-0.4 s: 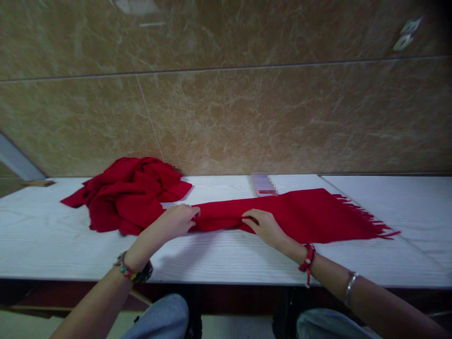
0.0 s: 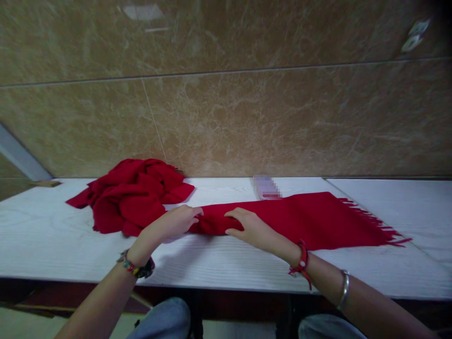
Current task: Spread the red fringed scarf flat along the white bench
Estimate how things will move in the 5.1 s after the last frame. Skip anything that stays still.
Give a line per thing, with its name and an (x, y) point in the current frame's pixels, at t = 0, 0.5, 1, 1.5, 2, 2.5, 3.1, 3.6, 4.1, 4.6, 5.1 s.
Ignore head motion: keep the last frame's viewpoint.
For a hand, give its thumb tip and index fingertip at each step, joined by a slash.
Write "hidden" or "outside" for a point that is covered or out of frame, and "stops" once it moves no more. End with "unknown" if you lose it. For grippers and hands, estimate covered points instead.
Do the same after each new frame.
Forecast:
red fringed scarf: (233, 212) (225, 215) (225, 216) (225, 214) (224, 214) (223, 213) (223, 214) (223, 216) (220, 217) (222, 216) (230, 226)
left hand: (197, 219)/(201, 221) (184, 215)/(185, 213) (193, 227)/(194, 224) (169, 211)/(178, 211) (178, 210)/(181, 211) (171, 206)/(170, 211) (148, 223)/(149, 224) (152, 184)/(151, 185) (202, 215)/(207, 203) (212, 214)/(212, 216) (193, 247)/(199, 251)
right hand: (228, 229)/(224, 217) (229, 214)/(225, 216) (229, 210)/(226, 212) (231, 209)/(227, 210) (229, 208)/(226, 210) (230, 208)/(228, 210) (230, 209)/(227, 211) (228, 211)/(226, 213) (225, 217)/(222, 217) (229, 223)/(224, 219) (249, 246)/(240, 247)

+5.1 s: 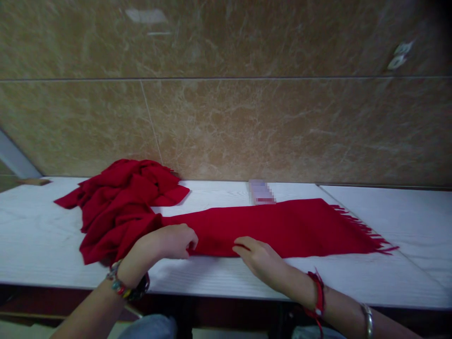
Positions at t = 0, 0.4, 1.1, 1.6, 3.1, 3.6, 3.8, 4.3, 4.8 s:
red fringed scarf: (223, 231) (231, 232) (241, 230) (242, 231) (233, 233) (204, 237) (202, 228) (198, 238) (196, 238)
left hand: (184, 253)/(190, 257) (223, 250)/(227, 233) (244, 254)/(241, 226) (241, 266)/(238, 220) (192, 228)/(191, 207) (116, 242)/(134, 219) (75, 207)/(91, 191) (136, 215)/(152, 201) (145, 242)/(160, 242)
right hand: (242, 252)/(233, 253) (240, 264)/(231, 255) (259, 256)/(249, 229) (256, 247)/(248, 224) (247, 244)/(240, 220) unknown

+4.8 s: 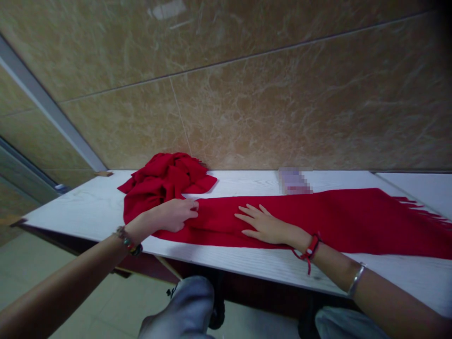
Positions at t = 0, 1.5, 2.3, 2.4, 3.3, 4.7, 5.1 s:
red fringed scarf: (226, 221) (233, 224) (234, 222) (234, 223) (239, 222) (239, 222) (247, 221)
left hand: (184, 221)/(195, 222) (232, 217)/(231, 205) (226, 244)/(225, 205) (228, 240)/(225, 203) unknown
right hand: (242, 233)/(235, 217) (241, 245)/(234, 218) (244, 239)/(242, 205) (243, 235)/(243, 203) (247, 221)/(250, 200) (245, 240)/(248, 211) (269, 238)/(266, 211)

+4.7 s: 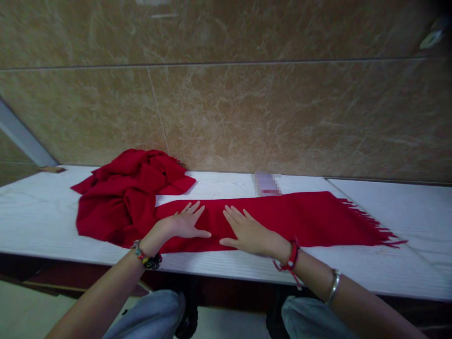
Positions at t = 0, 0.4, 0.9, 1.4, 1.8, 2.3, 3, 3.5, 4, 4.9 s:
red fringed scarf: (215, 225) (224, 224) (241, 221) (246, 220) (251, 219) (246, 221) (224, 224) (217, 221) (219, 219) (245, 198)
left hand: (210, 242)/(203, 208) (208, 245)/(206, 210) (235, 227)/(228, 204) (241, 234)/(233, 209) (251, 225)/(242, 203) (243, 228)/(236, 204) (211, 229)/(214, 206) (215, 201)/(219, 200) (219, 202)/(221, 201) (242, 174)/(246, 171)
right hand: (220, 242)/(225, 213) (243, 239)/(242, 213) (267, 224)/(264, 206) (318, 213)/(308, 203) (279, 205)/(276, 193) (322, 200)/(323, 190) (242, 253)/(234, 228) (225, 252)/(218, 252) (230, 248)/(228, 250) (271, 217)/(268, 223)

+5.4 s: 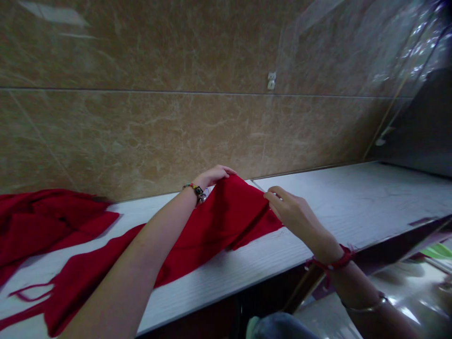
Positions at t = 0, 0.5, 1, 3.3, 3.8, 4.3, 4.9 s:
red fringed scarf: (219, 218) (216, 234) (210, 241) (183, 243) (180, 246) stops
left hand: (227, 181)/(237, 176) (242, 194)/(250, 192) (244, 213)/(248, 207) (77, 253)/(84, 242) (50, 271)/(55, 270) (24, 264)/(26, 261) (97, 253)/(128, 233)
right hand: (270, 200)/(264, 203) (282, 217)/(266, 210) (283, 219)/(266, 217) (203, 244)/(197, 229) (203, 244)/(198, 231) (204, 244)/(199, 232) (202, 245)/(192, 226)

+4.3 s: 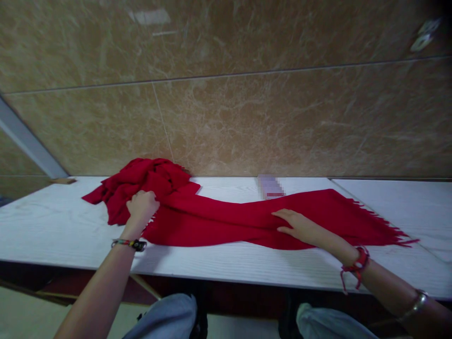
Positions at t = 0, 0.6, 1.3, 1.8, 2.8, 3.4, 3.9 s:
red fringed scarf: (256, 222) (256, 222) (260, 222) (261, 221) (264, 212) (267, 213) (255, 216)
left hand: (158, 201)/(157, 200) (192, 208)/(210, 199) (220, 215)/(229, 216) (225, 240)/(235, 227) (266, 236)/(263, 221) (247, 219)/(252, 219) (193, 219)/(200, 217)
right hand: (279, 227)/(272, 214) (279, 227)/(268, 207) (286, 243)/(274, 238) (290, 243)/(279, 243) (283, 222)/(275, 220) (285, 223)/(279, 222) (286, 228)/(282, 230)

